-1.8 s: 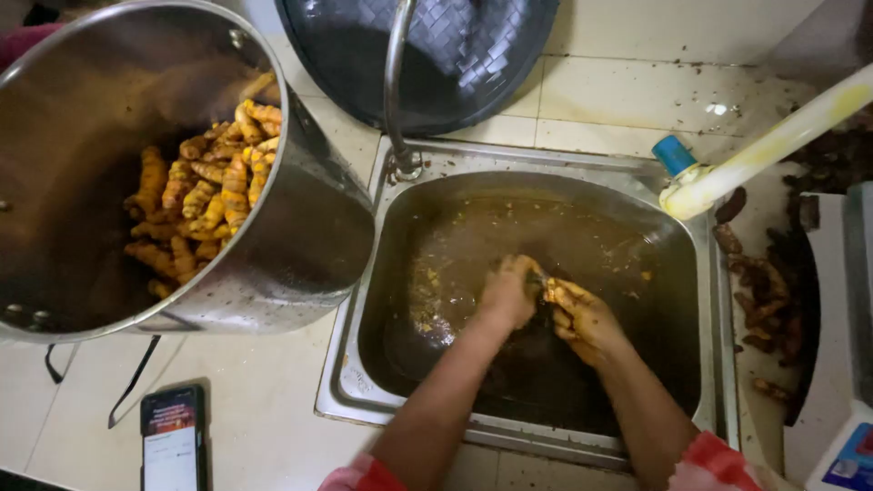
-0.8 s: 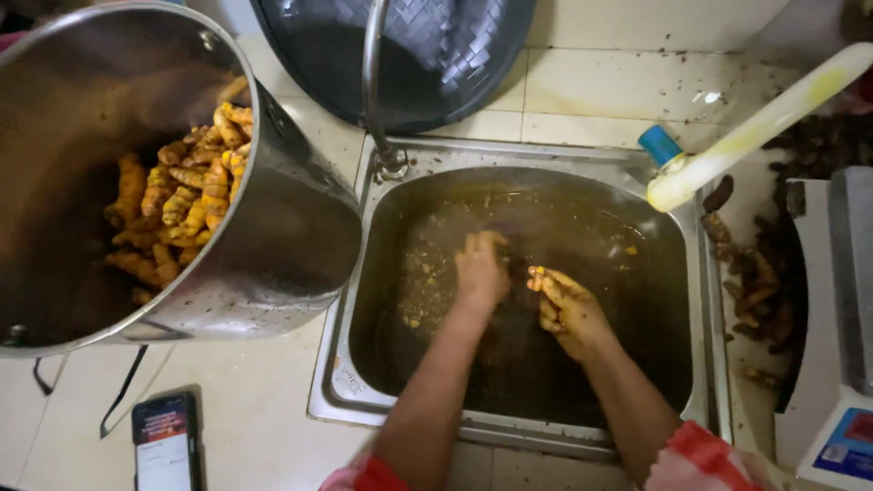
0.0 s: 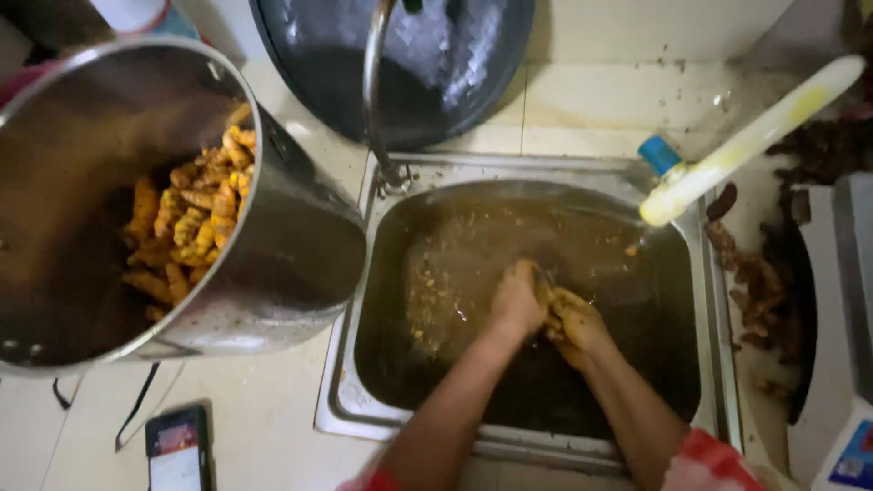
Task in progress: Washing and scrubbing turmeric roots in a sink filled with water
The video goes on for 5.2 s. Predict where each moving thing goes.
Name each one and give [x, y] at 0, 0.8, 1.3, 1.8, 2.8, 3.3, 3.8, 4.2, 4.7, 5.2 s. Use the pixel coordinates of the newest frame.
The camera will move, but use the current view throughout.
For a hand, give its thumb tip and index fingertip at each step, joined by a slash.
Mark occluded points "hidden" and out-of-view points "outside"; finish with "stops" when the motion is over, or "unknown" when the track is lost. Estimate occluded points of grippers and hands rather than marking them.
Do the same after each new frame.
steel wool scrubber: [542, 280] [537, 288] [533, 281] [526, 285] [528, 289] [520, 281] [516, 283] [514, 284] [504, 267] [523, 285]
knobby orange turmeric root: [557, 306] [556, 304] [555, 288] [547, 298] [550, 303] [552, 299] [547, 298] [550, 296] [549, 297] [559, 300]
left hand: [546, 287]/[534, 272] [540, 275]/[533, 272] [534, 266]/[525, 265] [536, 277]/[526, 272] [536, 282]/[530, 277] [537, 284]/[526, 271] [519, 288]/[517, 272] [509, 305]/[519, 281] [513, 270]/[503, 258] [518, 314]/[530, 284]
right hand: [549, 296]/[544, 291] [546, 297]/[546, 288] [554, 286]/[557, 273] [535, 296]/[539, 279] [542, 303]/[538, 291] [551, 296]/[541, 282] [547, 301]/[536, 285] [550, 300]/[539, 283] [545, 297]/[546, 275] [559, 289]/[553, 280]

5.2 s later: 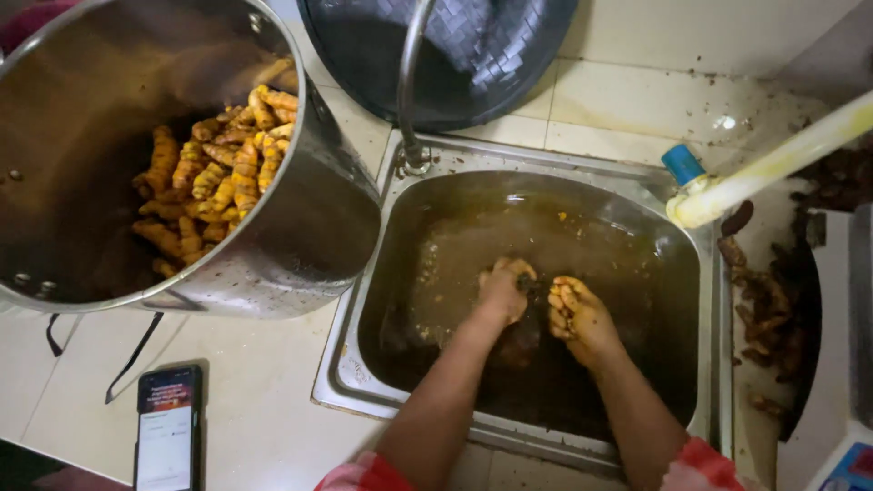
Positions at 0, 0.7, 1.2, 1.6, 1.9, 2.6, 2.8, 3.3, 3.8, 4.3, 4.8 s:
steel wool scrubber: [525, 282] [520, 279] [524, 271] [520, 270] [554, 301] [520, 296] [514, 294] [518, 271] [528, 270] [536, 279] [503, 270]
knobby orange turmeric root: [561, 300] [554, 293] [551, 295] [562, 291] [564, 282] [557, 291] [552, 290] [552, 297] [560, 299] [553, 305] [549, 297]
left hand: [518, 310]/[532, 282] [520, 287]/[526, 275] [536, 273]/[537, 258] [524, 277]/[526, 264] [574, 315]/[560, 290] [544, 283]/[543, 265] [539, 282]/[538, 266] [528, 272]/[515, 253] [540, 283]/[533, 259] [539, 292]/[537, 268] [500, 279]/[497, 252]
right hand: [561, 289]/[556, 280] [555, 293]/[549, 282] [547, 291]/[544, 283] [589, 269]/[573, 277] [586, 271]/[576, 278] [558, 286]/[557, 277] [551, 287]/[545, 275] [554, 294]/[549, 281] [560, 275]/[560, 285] [536, 308]/[535, 298] [542, 297]/[538, 283]

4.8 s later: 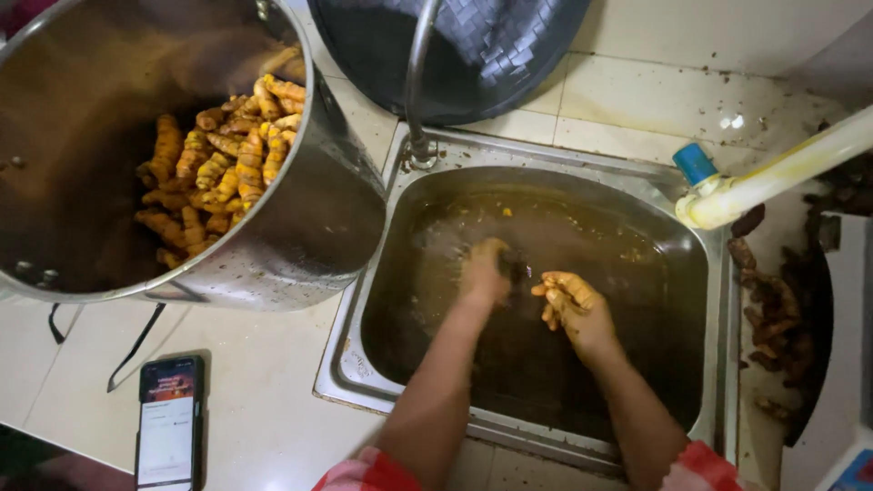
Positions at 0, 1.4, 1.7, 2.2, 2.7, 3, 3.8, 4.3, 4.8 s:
steel wool scrubber: [510, 265] [565, 277] [552, 261] [514, 272] [541, 269] [550, 276] [520, 254] [557, 288] [536, 276]
knobby orange turmeric root: [557, 293] [570, 308] [573, 290] [574, 293] [564, 289] [563, 298] [554, 298] [560, 313] [563, 297]
left hand: [507, 274]/[505, 247] [565, 288]/[565, 266] [556, 274]/[550, 249] [508, 296]/[519, 262] [540, 280]/[541, 258] [555, 289]/[550, 268] [521, 268]/[515, 246] [556, 298]/[559, 276] [530, 283]/[535, 265]
right hand: [549, 293]/[545, 279] [564, 292]/[568, 282] [571, 280]/[573, 271] [578, 277]/[568, 275] [563, 283]/[560, 274] [560, 295]/[562, 282] [554, 287]/[544, 284] [559, 299]/[552, 294] [569, 283]/[556, 278]

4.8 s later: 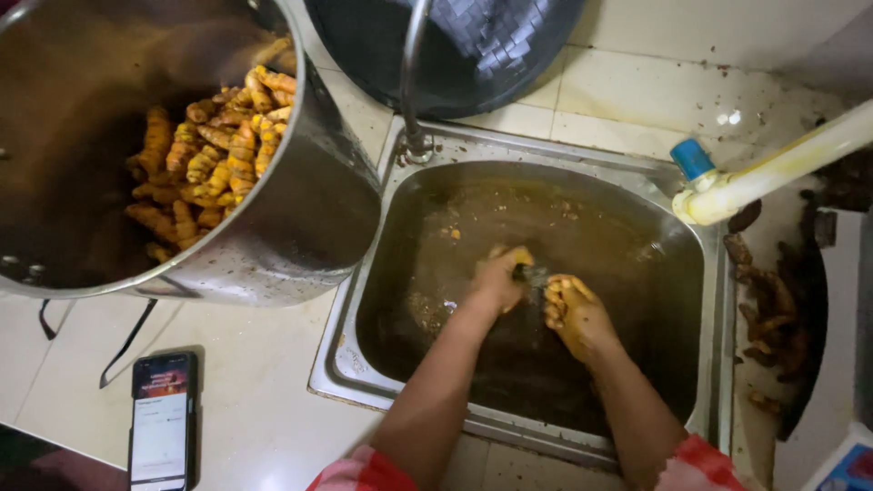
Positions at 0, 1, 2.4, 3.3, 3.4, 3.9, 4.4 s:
steel wool scrubber: [529, 276] [497, 264] [525, 264] [536, 277] [521, 271] [512, 256] [539, 286]
left hand: [524, 283]/[528, 265] [499, 276]/[497, 259] [527, 271]/[525, 256] [534, 283]/[537, 262] [514, 282]/[521, 262] [514, 252]/[503, 239] [531, 290]/[538, 275]
right hand: [562, 283]/[550, 278] [564, 276]/[550, 276] [542, 291]/[542, 277] [549, 286]/[540, 286] [550, 287]/[537, 283] [552, 286]/[544, 285] [550, 293]/[551, 289]

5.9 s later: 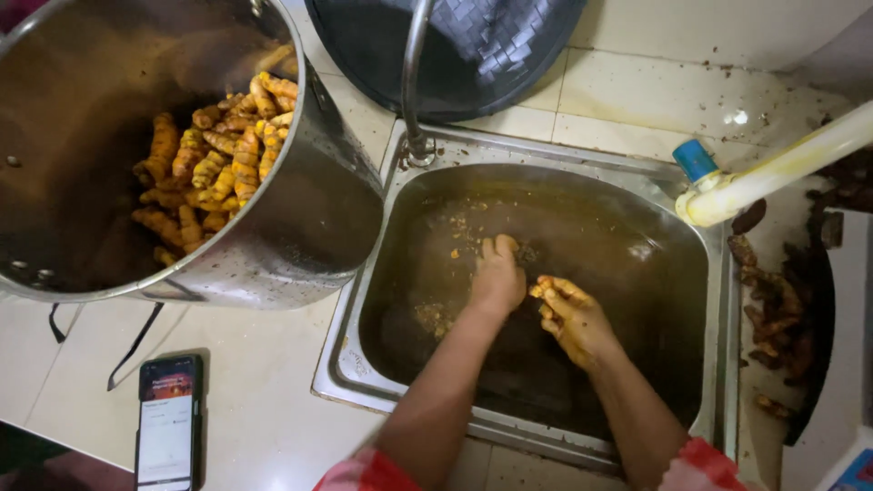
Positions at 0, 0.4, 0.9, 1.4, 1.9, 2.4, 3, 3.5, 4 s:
steel wool scrubber: [524, 255] [530, 255] [514, 254] [540, 285] [519, 275] [504, 290] [469, 312] [440, 330] [448, 307]
knobby orange turmeric root: [548, 296] [548, 297] [562, 284] [568, 289] [554, 292] [560, 306] [269, 206] hidden hidden
left hand: [517, 273]/[511, 253] [526, 274]/[517, 250] [516, 268]/[504, 247] [542, 284]/[547, 273] [525, 284]/[527, 278] [502, 304]/[509, 293] [455, 381]/[449, 365] [445, 329]/[446, 321] [453, 310]/[452, 294]
right hand: [543, 292]/[541, 281] [545, 290]/[544, 284] [562, 286]/[563, 268] [549, 294]/[559, 266] [550, 293]/[555, 273] [560, 294]/[561, 293] [258, 206]/[288, 177] [576, 263]/[570, 260] [541, 280]/[549, 298]

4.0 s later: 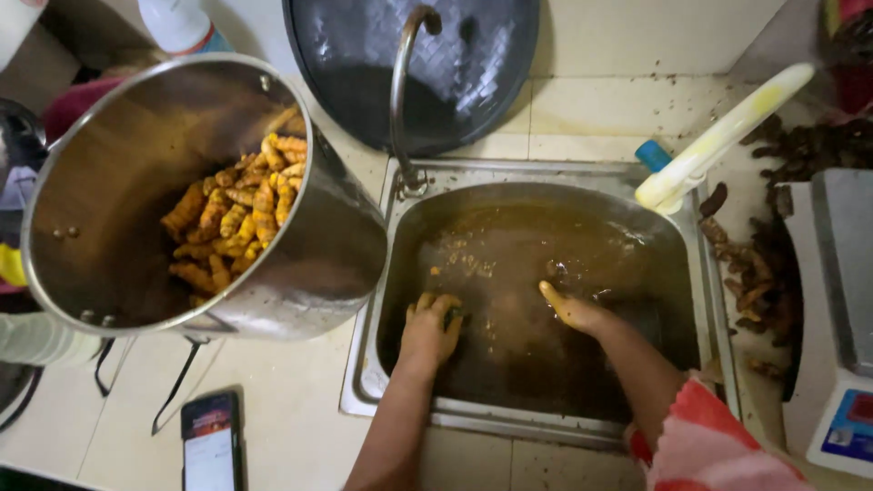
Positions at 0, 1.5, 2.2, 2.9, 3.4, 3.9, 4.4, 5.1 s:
steel wool scrubber: [454, 318] [537, 288] [526, 297] [526, 278] [576, 293] [565, 302] [565, 306] [505, 281]
muddy branched turmeric root: hidden [569, 305] [532, 329] [551, 306] [576, 307] [567, 310] [568, 306] [570, 301]
left hand: [459, 320]/[457, 306] [544, 296]/[542, 271] [547, 315]/[541, 285] [522, 283]/[529, 259] [580, 304]/[578, 283] [561, 276]/[557, 268] [573, 305]/[565, 292] [504, 290]/[498, 275]
right hand: [537, 282]/[549, 300] [578, 273]/[553, 273] [754, 408]/[704, 368] [556, 285]/[538, 282] [569, 276]/[558, 273] [576, 270]/[560, 288] [581, 274]/[563, 294] [576, 282]/[556, 284]

